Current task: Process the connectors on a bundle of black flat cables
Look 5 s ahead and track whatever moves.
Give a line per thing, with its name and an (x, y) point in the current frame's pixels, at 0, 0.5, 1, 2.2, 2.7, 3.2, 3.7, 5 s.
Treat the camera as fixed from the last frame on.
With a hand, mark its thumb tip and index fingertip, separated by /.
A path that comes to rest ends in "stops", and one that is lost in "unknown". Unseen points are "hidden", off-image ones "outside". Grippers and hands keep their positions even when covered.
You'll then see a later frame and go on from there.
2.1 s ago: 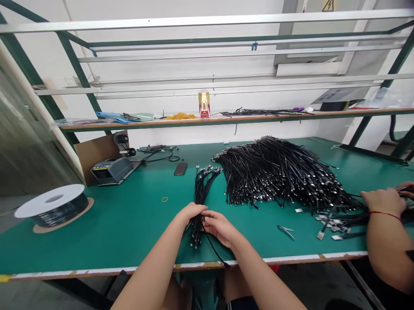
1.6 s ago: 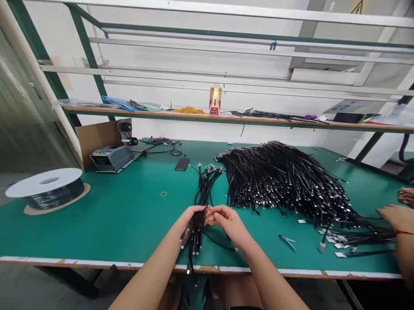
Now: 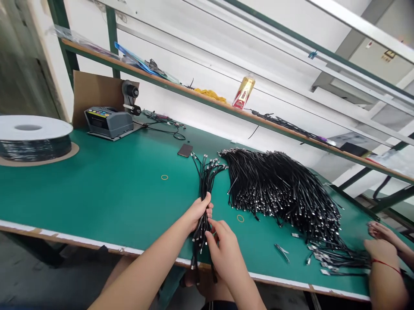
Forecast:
left hand: (212, 195)/(214, 202) (210, 193)/(213, 201) (212, 197)/(214, 204) (205, 193)/(210, 197) (216, 202)/(221, 210) (218, 207)/(219, 208) (215, 205)/(217, 205) (214, 200)/(213, 205)
right hand: (208, 233)/(205, 222) (209, 243)/(206, 228) (215, 223)/(211, 214) (202, 265)/(199, 259) (219, 268)/(220, 254) (216, 237)/(218, 224) (212, 226)/(214, 220) (209, 202)/(212, 200)

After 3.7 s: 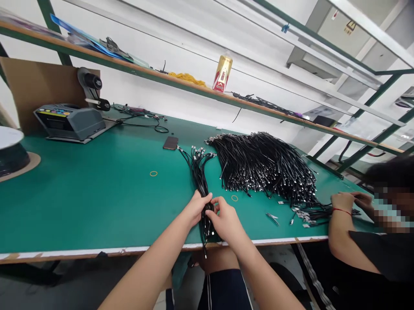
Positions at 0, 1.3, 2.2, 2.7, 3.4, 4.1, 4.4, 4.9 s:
bundle of black flat cables: (203, 191) (201, 192) (199, 193) (198, 196) (192, 189) (193, 188) (193, 191) (200, 200)
left hand: (210, 192)/(211, 191) (207, 187)/(207, 193) (203, 186)/(207, 191) unknown
right hand: (209, 212)/(211, 206) (203, 191)/(206, 187) (197, 178)/(199, 176) (197, 174)/(199, 173) (229, 235)/(227, 228) (216, 220)/(214, 227) (219, 220)/(216, 224) (235, 208)/(231, 212)

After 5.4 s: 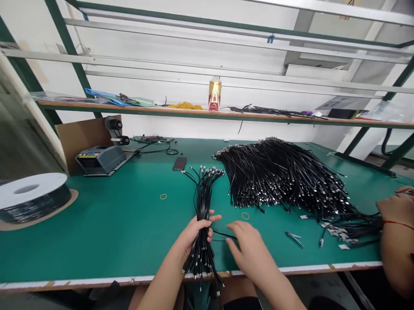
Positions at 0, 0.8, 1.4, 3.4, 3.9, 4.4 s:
bundle of black flat cables: (203, 217) (194, 219) (172, 268) (177, 280) (176, 287) (150, 285)
left hand: (212, 223)/(213, 213) (207, 228)/(192, 209) outside unknown
right hand: (230, 238)/(226, 230) (202, 235)/(201, 238) outside/(196, 309) (166, 292)/(173, 287) (176, 277)/(181, 277) outside

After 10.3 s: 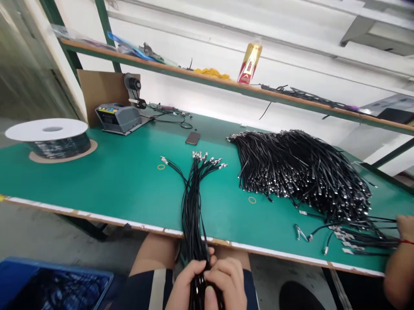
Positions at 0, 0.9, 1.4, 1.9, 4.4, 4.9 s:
bundle of black flat cables: (193, 226) (194, 224) (196, 225) (198, 221) (202, 239) (197, 244)
left hand: (210, 258)/(209, 253) (203, 251)/(216, 247) (205, 253)/(213, 248) (217, 253)/(216, 246) unknown
right hand: (221, 287)/(211, 283) (212, 269)/(204, 250) (212, 261)/(205, 253) (224, 255)/(220, 246) (193, 214)/(196, 222) (196, 270)/(191, 261)

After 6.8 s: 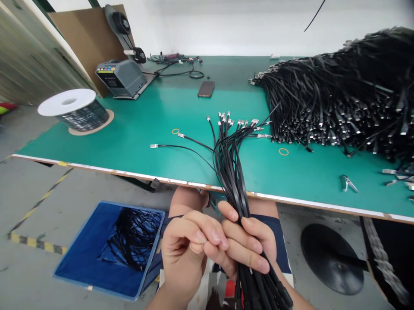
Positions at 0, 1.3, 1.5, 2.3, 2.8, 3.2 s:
bundle of black flat cables: (239, 205) (230, 209) (230, 209) (223, 207) stops
left hand: (205, 246)/(205, 246) (190, 237)/(197, 241) (187, 235)/(194, 242) (184, 224)/(193, 229) (182, 230)/(189, 227) (185, 236)/(193, 233)
right hand: (243, 220)/(239, 220) (227, 228)/(232, 227) (224, 226)/(229, 227) (215, 222)/(219, 220) (219, 221)/(220, 218) (222, 223)/(221, 219)

